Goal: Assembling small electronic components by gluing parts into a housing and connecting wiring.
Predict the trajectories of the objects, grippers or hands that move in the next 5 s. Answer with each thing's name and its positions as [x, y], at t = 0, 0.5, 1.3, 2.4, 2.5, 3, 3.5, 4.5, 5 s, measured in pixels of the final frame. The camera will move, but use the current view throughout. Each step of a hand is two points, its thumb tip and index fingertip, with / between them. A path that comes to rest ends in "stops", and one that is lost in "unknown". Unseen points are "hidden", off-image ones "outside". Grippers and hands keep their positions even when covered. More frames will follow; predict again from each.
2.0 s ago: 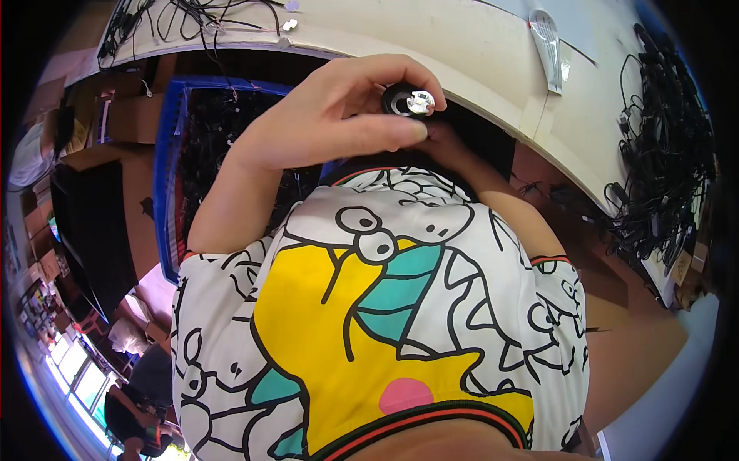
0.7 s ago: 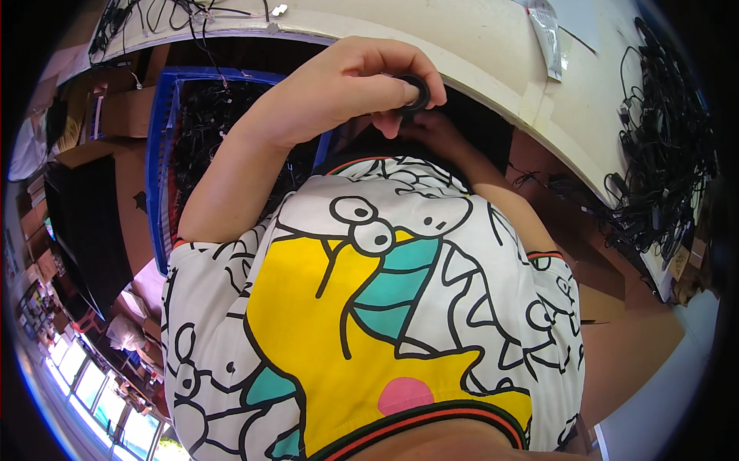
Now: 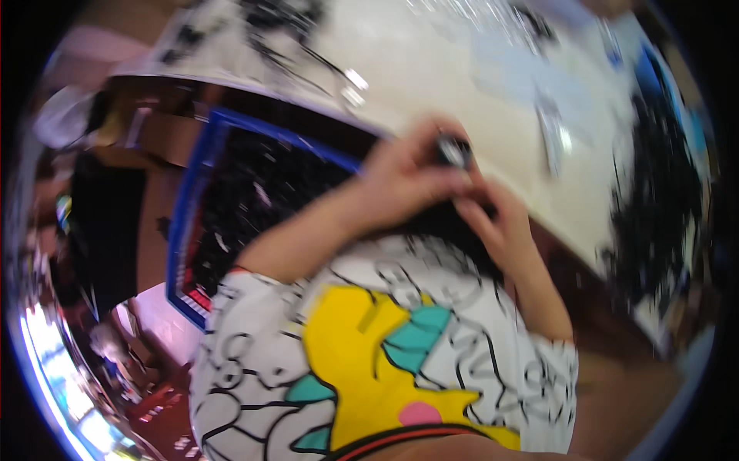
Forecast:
black gooseneck lamp with wired LED: [453, 152] [403, 111] [456, 105] [408, 99] [376, 84] [376, 88] [406, 104] [394, 117] [409, 113]
black retaining ring: hidden hidden hidden hidden hidden hidden [536, 45] [473, 108] [473, 108]
left hand: [466, 183]/[469, 144] [375, 115]/[420, 99] [449, 124]/[481, 112] [423, 125]/[443, 119] [365, 99]/[413, 98] [393, 112]/[400, 91] [400, 129]/[428, 99] [388, 128]/[416, 118] [403, 125]/[425, 117]
right hand: [465, 207]/[467, 189] [411, 202]/[411, 211] [429, 205]/[425, 210] [460, 203]/[450, 154] [431, 232]/[420, 206] [519, 93]/[513, 83] [548, 54]/[548, 47] [526, 74]/[530, 71] [540, 66]/[546, 65]

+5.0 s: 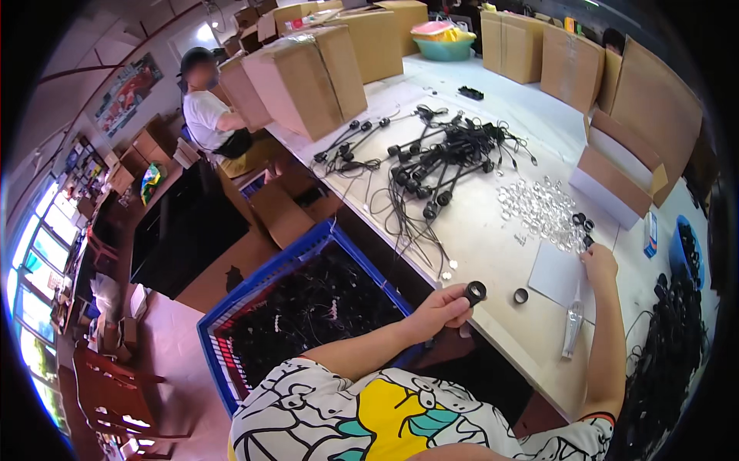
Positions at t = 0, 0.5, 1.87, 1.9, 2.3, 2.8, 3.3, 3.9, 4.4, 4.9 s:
black gooseneck lamp with wired LED: [473, 294] [488, 308] [493, 328] [493, 328] [498, 334] [486, 319] [485, 318] [493, 321] [484, 313] [491, 328]
black retaining ring: [521, 296] [521, 296] [521, 296] [521, 296] [521, 296] [521, 296] [514, 301] [502, 306] [505, 303] [499, 327]
small clear lens: hidden hidden [534, 320] [534, 320] [508, 333] [489, 315] [488, 315] [499, 318] [488, 310] [498, 327]
left hand: [467, 302]/[483, 299] [481, 313]/[493, 306] [487, 341]/[498, 336] [487, 341]/[498, 336] [496, 346]/[502, 341] [479, 330]/[492, 326] [477, 330]/[491, 327] [486, 333]/[495, 328] [476, 323]/[488, 320] [483, 339]/[492, 331]
right hand: [584, 258]/[590, 257] [588, 266]/[592, 260] [533, 323]/[541, 316] [533, 323]/[541, 317] [509, 342]/[511, 327] [533, 293]/[534, 275] [514, 311]/[523, 299] [518, 315]/[520, 305] [508, 309]/[510, 294] [504, 339]/[500, 314]

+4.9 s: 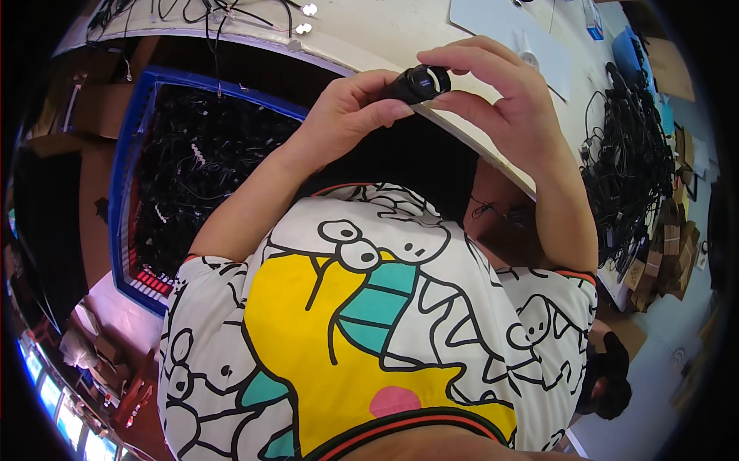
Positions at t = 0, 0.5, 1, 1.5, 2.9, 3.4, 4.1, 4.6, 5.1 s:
black gooseneck lamp with wired LED: [412, 85] [415, 124] [449, 106] [450, 103] [650, 316] hidden hidden hidden hidden
black retaining ring: [436, 80] [438, 120] [476, 102] [480, 99] hidden hidden hidden hidden hidden
left hand: [405, 105]/[413, 90] [406, 139]/[424, 118] [447, 134]/[455, 110] [448, 132]/[452, 106] [447, 13]/outside [522, 75]/[528, 68] [514, 77]/[514, 76] [456, 99]/[462, 87] outside
right hand: [447, 100]/[431, 57] [456, 140]/[429, 97] [472, 137]/[484, 100] [478, 134]/[496, 102] [679, 309]/[659, 254] unknown

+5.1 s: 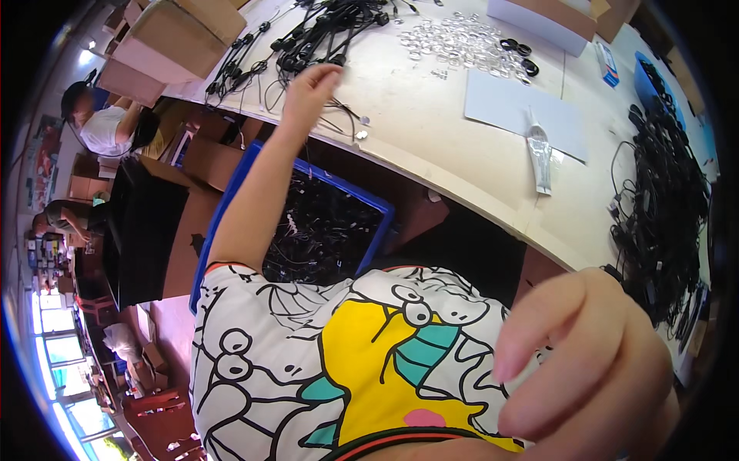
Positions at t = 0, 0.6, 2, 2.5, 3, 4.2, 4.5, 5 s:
black gooseneck lamp with wired LED: hidden [287, 51] [373, 126] [428, 118] [432, 139] [478, 259] [475, 213] [465, 228]
left hand: [336, 78]/[341, 71] [285, 34]/[280, 33] [366, 169]/[372, 142] [417, 123]/[462, 124] [434, 172]/[457, 137] [482, 279]/[491, 262] [450, 222]/[460, 211] [456, 236]/[457, 232]
right hand: [464, 324]/[432, 344] [425, 146]/[408, 141] [443, 228]/[449, 216] [478, 245]/[481, 256] [450, 255]/[470, 226] [493, 245]/[493, 239] [485, 243]/[475, 254] [476, 245]/[471, 248]

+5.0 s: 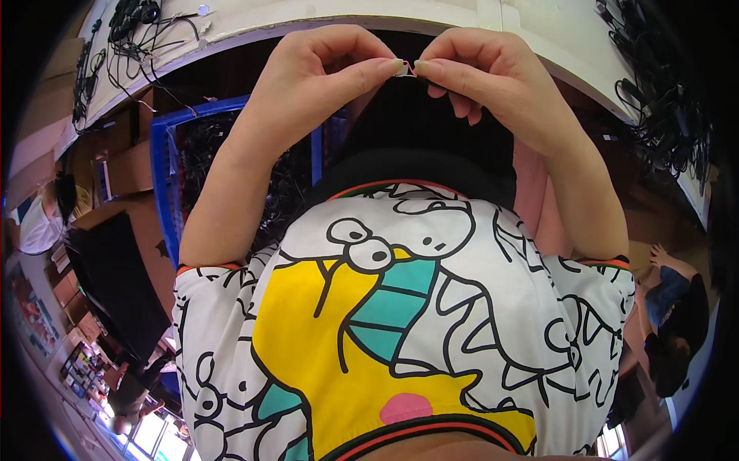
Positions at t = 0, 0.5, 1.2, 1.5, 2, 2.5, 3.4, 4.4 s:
black gooseneck lamp with wired LED: [408, 69] [403, 81] [404, 71] [406, 85] [417, 90] [415, 82] [419, 73] [414, 87]
left hand: [388, 71]/[388, 67] [386, 83]/[383, 78] [389, 76]/[389, 73] [391, 85]/[393, 86] [403, 98]/[407, 111] [401, 94]/[416, 96] [406, 89]/[413, 88] [396, 91]/[416, 100]
right hand: [427, 68]/[423, 79] [422, 82]/[418, 86] [426, 70]/[420, 75] [438, 84]/[430, 81] [437, 74]/[437, 64] [434, 90]/[422, 71] [434, 77]/[425, 70] [429, 77]/[423, 69]

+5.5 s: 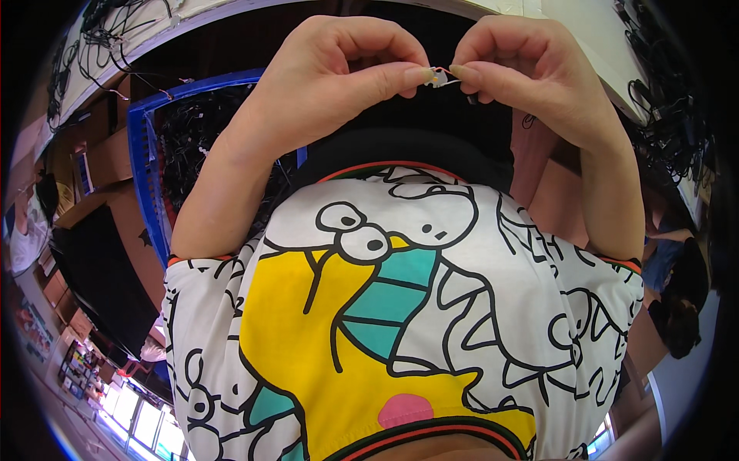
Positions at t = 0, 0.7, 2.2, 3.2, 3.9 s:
black gooseneck lamp with wired LED: [441, 77] [446, 64] [428, 25] [349, 52] [335, 46]
silver glue tube: hidden hidden outside outside [559, 21]
left hand: [419, 80]/[418, 76] [424, 59]/[432, 54] [408, 23]/[411, 36] [380, 73]/[373, 47] [397, 61]/[371, 51]
right hand: [468, 73]/[461, 69] [471, 70]/[458, 64] [445, 52]/[439, 34] outside outside

